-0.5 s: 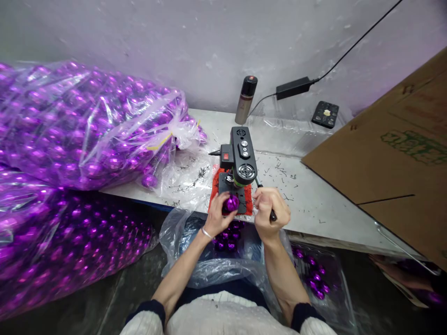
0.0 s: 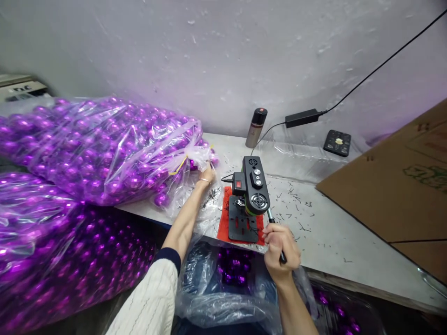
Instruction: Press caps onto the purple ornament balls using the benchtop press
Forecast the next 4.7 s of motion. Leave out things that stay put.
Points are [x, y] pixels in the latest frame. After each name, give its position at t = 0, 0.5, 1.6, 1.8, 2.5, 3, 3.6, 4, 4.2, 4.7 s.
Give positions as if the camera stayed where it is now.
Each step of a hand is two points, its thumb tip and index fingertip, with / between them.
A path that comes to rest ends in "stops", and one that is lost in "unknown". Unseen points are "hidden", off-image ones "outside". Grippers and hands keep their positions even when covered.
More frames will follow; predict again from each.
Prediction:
shiny purple ornament ball: hidden [213, 171] [243, 219] [244, 218] [244, 218] [244, 217] [244, 251] [239, 266] hidden hidden
black press lever handle: [279, 248] [279, 247] [279, 248] [279, 249] [272, 247] [271, 247] [280, 247] [283, 237] stops
left hand: [215, 164]/[212, 160] [219, 169]/[215, 170] [249, 226]/[242, 208] [250, 227]/[242, 207] [250, 227]/[241, 209] [250, 227]/[241, 208] [249, 271]/[252, 252] [248, 276]/[250, 268] [233, 252]/[238, 246] [186, 191]/[182, 181]
right hand: [272, 235]/[265, 245] [272, 236]/[264, 245] [272, 235]/[265, 243] [271, 235]/[264, 243] [267, 243]/[259, 243] [269, 244]/[259, 245] [272, 233]/[265, 241] [242, 247]/[242, 234] [202, 215]/[202, 202] [197, 158]/[198, 151]

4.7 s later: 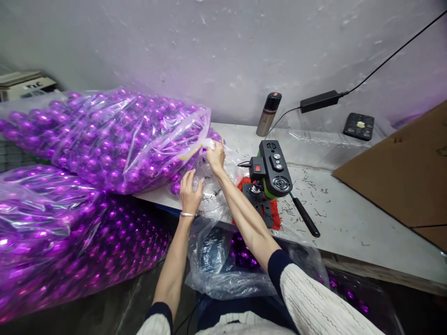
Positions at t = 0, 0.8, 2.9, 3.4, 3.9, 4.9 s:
yellow tie strip: [193, 152] [199, 150] [198, 144] [193, 135] [196, 135] [197, 141]
large clear bag of purple balls: [122, 141] [125, 143] [113, 145] [105, 146] [98, 147] [100, 146]
left hand: [201, 178]/[196, 169] [203, 149]/[205, 144] [197, 148]/[197, 151] [194, 149]/[192, 151] [187, 144]/[188, 145] [188, 144]/[190, 146]

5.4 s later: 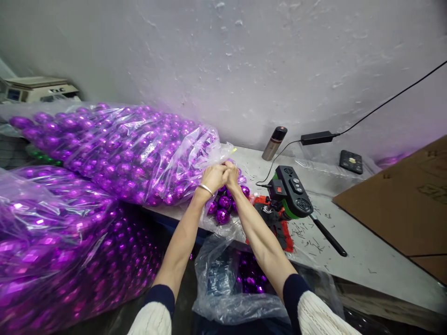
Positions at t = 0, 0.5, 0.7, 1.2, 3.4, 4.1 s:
yellow tie strip: [228, 156] [227, 158] [225, 154] [226, 162] [216, 142] [226, 133]
left hand: [225, 170]/[227, 173] [215, 167]/[218, 167] [217, 166]/[217, 167] [216, 166]/[218, 166] [222, 171]/[209, 156] [209, 162]/[207, 149]
right hand: [222, 166]/[218, 167] [221, 168]/[217, 167] [221, 167]/[217, 166] [223, 167]/[220, 167] [217, 137]/[218, 136] [222, 131]/[216, 141]

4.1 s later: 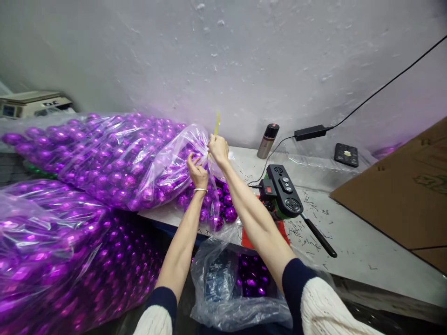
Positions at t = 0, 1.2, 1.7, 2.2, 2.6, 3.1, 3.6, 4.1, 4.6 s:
shiny purple ornament ball: hidden [232, 214] [232, 214] [232, 214] [232, 214] [232, 207] [250, 218] [260, 220] [265, 223]
yellow tie strip: [215, 135] [304, 138] [311, 145] [318, 152] stops
large clear bag of purple balls: [119, 160] hidden hidden [132, 160] [162, 159] stops
right hand: [210, 134]/[206, 144] [314, 136]/[315, 140] unknown

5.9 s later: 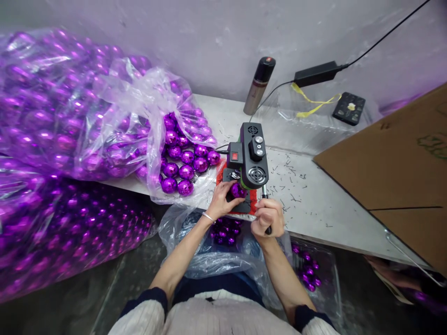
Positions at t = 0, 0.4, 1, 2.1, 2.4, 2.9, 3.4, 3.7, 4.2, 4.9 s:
shiny purple ornament ball: [237, 190] [238, 189] [236, 216] hidden hidden hidden hidden hidden hidden hidden
shiny purple ornament ball: [185, 187] [185, 187] [185, 187] [220, 184] [230, 187] [238, 191] [238, 191] [238, 191] [238, 198] hidden
shiny purple ornament ball: [186, 172] [186, 172] [186, 172] [186, 172] [186, 172] [186, 172] [186, 172] [186, 172] [186, 172] [197, 176]
black press lever handle: [267, 221] [265, 218] [276, 218] [286, 215] [284, 216] [279, 218] [266, 219] [265, 219] [282, 214] [275, 217]
left hand: [243, 200]/[237, 183] [243, 199]/[237, 182] [239, 236]/[231, 201] [217, 182]/[214, 175] [233, 190]/[223, 181] [241, 200]/[234, 182] [242, 200]/[235, 182] [242, 200]/[235, 182] [241, 208]/[235, 190] [201, 181]/[197, 167]
right hand: [263, 215]/[253, 215] [263, 215]/[253, 215] [275, 205]/[261, 216] [279, 196]/[268, 212] [276, 200]/[266, 213] [272, 204]/[261, 214] [263, 214]/[253, 215] [262, 215]/[252, 215] [275, 201]/[263, 212] [269, 206]/[259, 216]

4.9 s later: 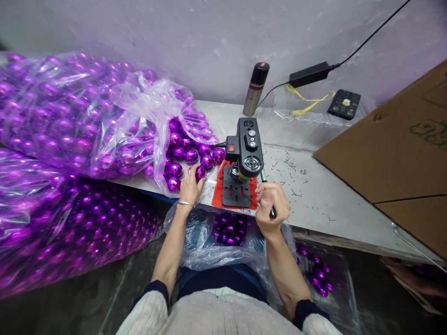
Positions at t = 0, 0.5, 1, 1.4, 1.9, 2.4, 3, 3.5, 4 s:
shiny purple ornament ball: [199, 172] [204, 175] [225, 183] [236, 185] [238, 186] [238, 185] [238, 207] hidden hidden
shiny purple ornament ball: [207, 161] [207, 161] [207, 161] [207, 161] [207, 161] [207, 161] [207, 161] [209, 160] [228, 183]
black press lever handle: [270, 204] [270, 205] [277, 199] [275, 201] [268, 206] [263, 207] [273, 202] [270, 204] [278, 199]
left hand: [203, 178]/[199, 166] [212, 177]/[201, 167] [229, 185]/[223, 178] [243, 194]/[233, 178] [244, 194]/[237, 178] [244, 195]/[237, 179] [243, 222]/[233, 193] [217, 164]/[208, 151] [230, 187]/[225, 177]
right hand: [264, 193]/[256, 203] [264, 193]/[256, 203] [269, 183]/[260, 198] [268, 188]/[258, 199] [261, 197]/[254, 203] [261, 204]/[251, 206] [268, 190]/[258, 201] [264, 193]/[256, 204] [270, 183]/[259, 197]

